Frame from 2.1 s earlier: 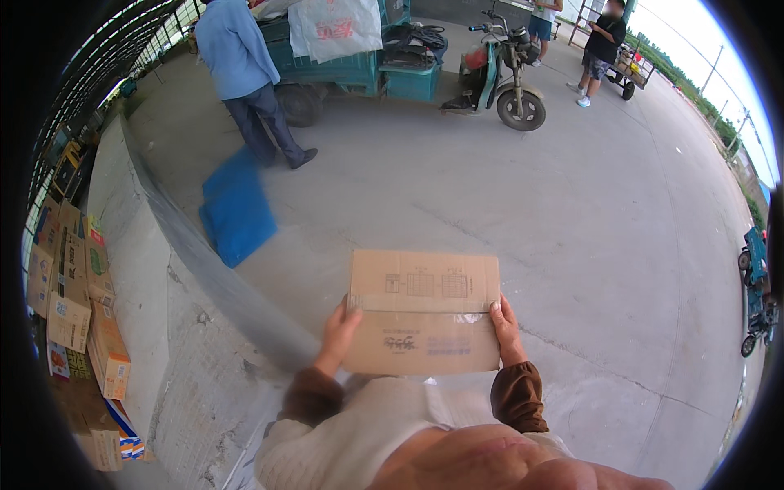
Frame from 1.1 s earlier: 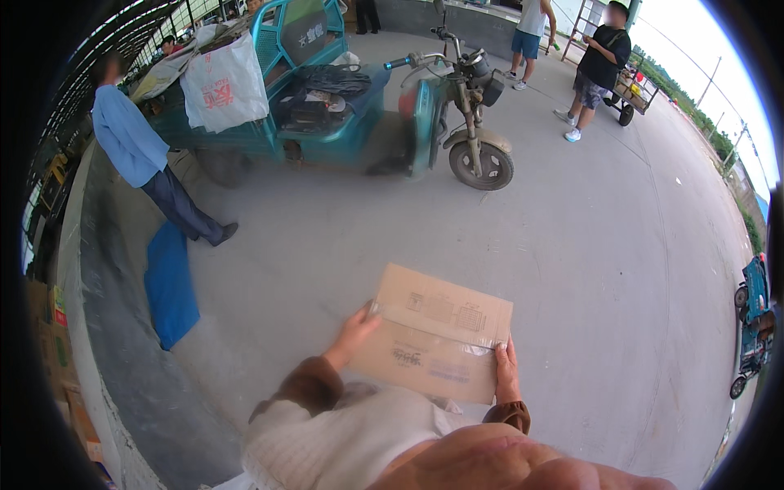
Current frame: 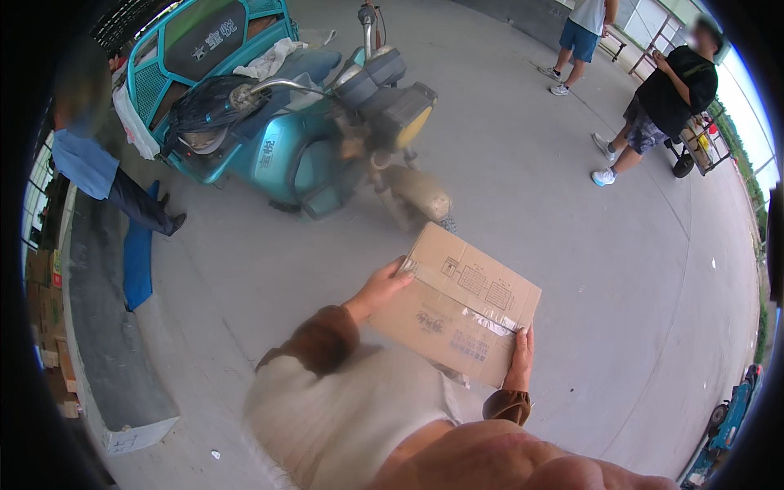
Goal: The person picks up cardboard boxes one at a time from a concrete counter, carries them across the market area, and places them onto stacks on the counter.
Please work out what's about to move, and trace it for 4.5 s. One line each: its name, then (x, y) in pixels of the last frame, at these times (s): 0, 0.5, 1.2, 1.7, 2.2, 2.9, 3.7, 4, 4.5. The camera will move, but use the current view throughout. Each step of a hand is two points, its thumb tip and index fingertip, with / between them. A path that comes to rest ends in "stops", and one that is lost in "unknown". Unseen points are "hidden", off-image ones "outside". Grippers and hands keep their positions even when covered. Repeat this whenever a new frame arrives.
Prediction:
brown taped cardboard box: (459, 306) (522, 203) (513, 83) (476, 45) (456, 18) outside outside outside outside
left hand: (413, 282)/(417, 266) (476, 195)/(468, 188) (488, 79)/(481, 80) (456, 45)/(448, 48) (437, 16)/(432, 17) outside outside outside outside
right hand: (525, 333)/(526, 319) (572, 204)/(566, 200) (545, 80)/(540, 83) (497, 40)/(491, 43) (477, 14)/(474, 17) outside outside outside outside

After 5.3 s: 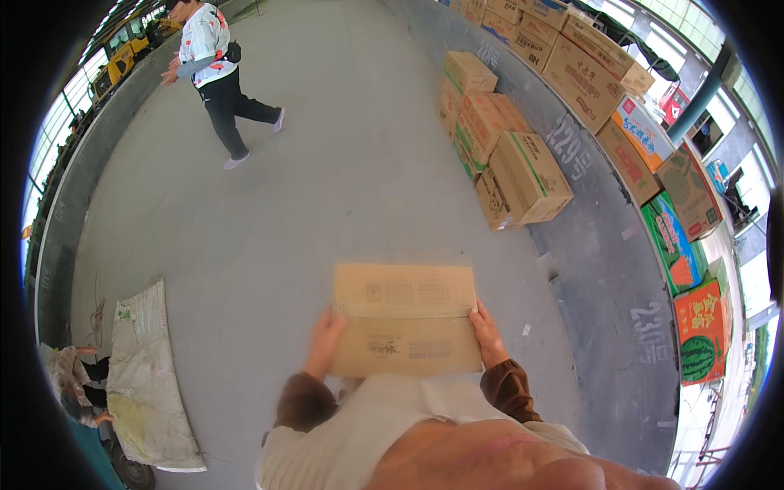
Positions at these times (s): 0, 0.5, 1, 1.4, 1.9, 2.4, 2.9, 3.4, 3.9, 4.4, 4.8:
brown taped cardboard box: (405, 318) (449, 205) (467, 143) (487, 115) (496, 107) (494, 117) (504, 124) (505, 115) (497, 123) stops
left hand: (342, 317)/(341, 305) (404, 177)/(403, 175) (438, 112)/(433, 115) (467, 83)/(464, 87) (485, 81)/(486, 84) (486, 92)/(486, 94) (494, 100)/(494, 101) (517, 96)/(523, 92) (526, 110)/(527, 111) stops
right hand: (471, 310)/(468, 295) (505, 197)/(503, 195) (514, 130)/(513, 131) (521, 115)/(523, 119) (521, 108)/(526, 115) (518, 116)/(524, 123) (522, 126)/(527, 134) (491, 127)/(493, 141) (480, 133)/(481, 142) (479, 136)/(480, 142) (417, 152)/(415, 158)

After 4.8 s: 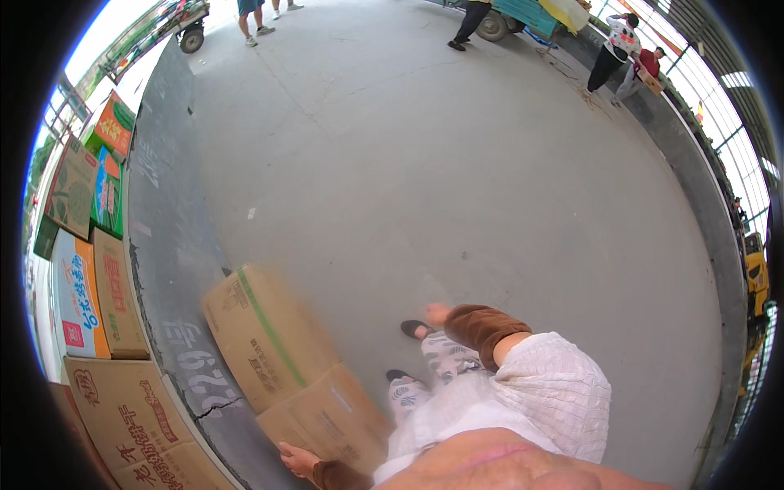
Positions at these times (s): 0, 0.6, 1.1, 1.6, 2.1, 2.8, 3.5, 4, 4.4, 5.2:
left hand: (281, 441)/(282, 450) (274, 412)/(265, 422) (371, 311)/(363, 316) (373, 261)/(367, 264) (498, 131)/(492, 130) (494, 163)/(490, 164) (572, 88)/(566, 89) (549, 115)/(547, 117) (569, 107)/(566, 108) (589, 98)/(587, 99)
right hand: (426, 318)/(425, 313) (492, 320)/(490, 315) (517, 290)/(515, 286) (537, 297)/(537, 297) (556, 244)/(555, 246) (585, 186)/(584, 186) (601, 164)/(600, 164) (620, 152)/(618, 154) (614, 137)/(613, 139) (633, 132)/(632, 133)

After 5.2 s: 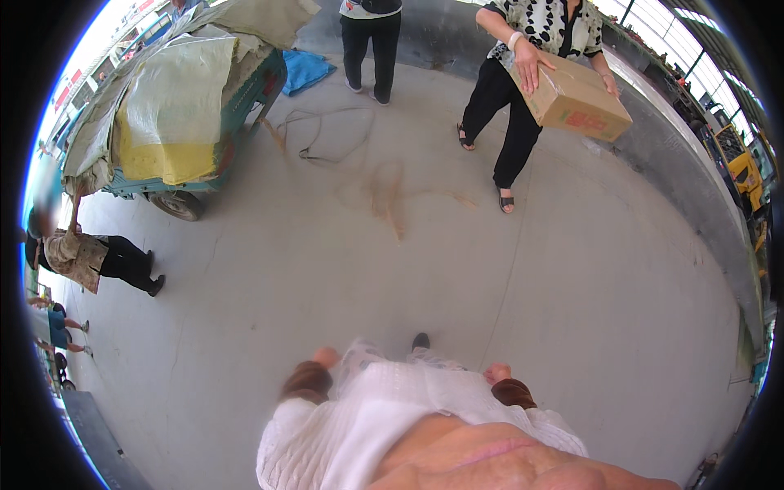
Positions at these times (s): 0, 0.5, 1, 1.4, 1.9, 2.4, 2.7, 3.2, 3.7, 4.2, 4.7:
left hand: (337, 360)/(335, 362) (342, 336)/(339, 337) (339, 176)/(335, 175) (352, 209)/(351, 211) (376, 157)/(374, 160) (363, 86)/(362, 90) (390, 75)/(388, 80) (394, 83)/(392, 86) (372, 64)/(372, 67) (384, 54)/(384, 57) (383, 63)/(382, 67)
right hand: (489, 363)/(486, 364) (449, 272)/(448, 271) (466, 216)/(466, 215) (481, 182)/(482, 181) (449, 119)/(447, 122) (456, 104)/(458, 107) (468, 91)/(469, 94) (441, 10)/(441, 7) outside stops

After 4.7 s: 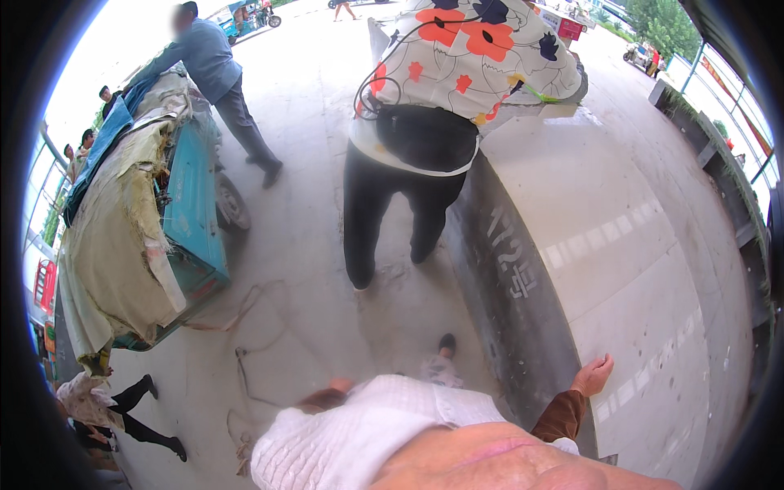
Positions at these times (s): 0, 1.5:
left hand: (353, 388)/(352, 387) (392, 328)/(384, 325)
right hand: (604, 360)/(609, 355) (612, 314)/(612, 310)

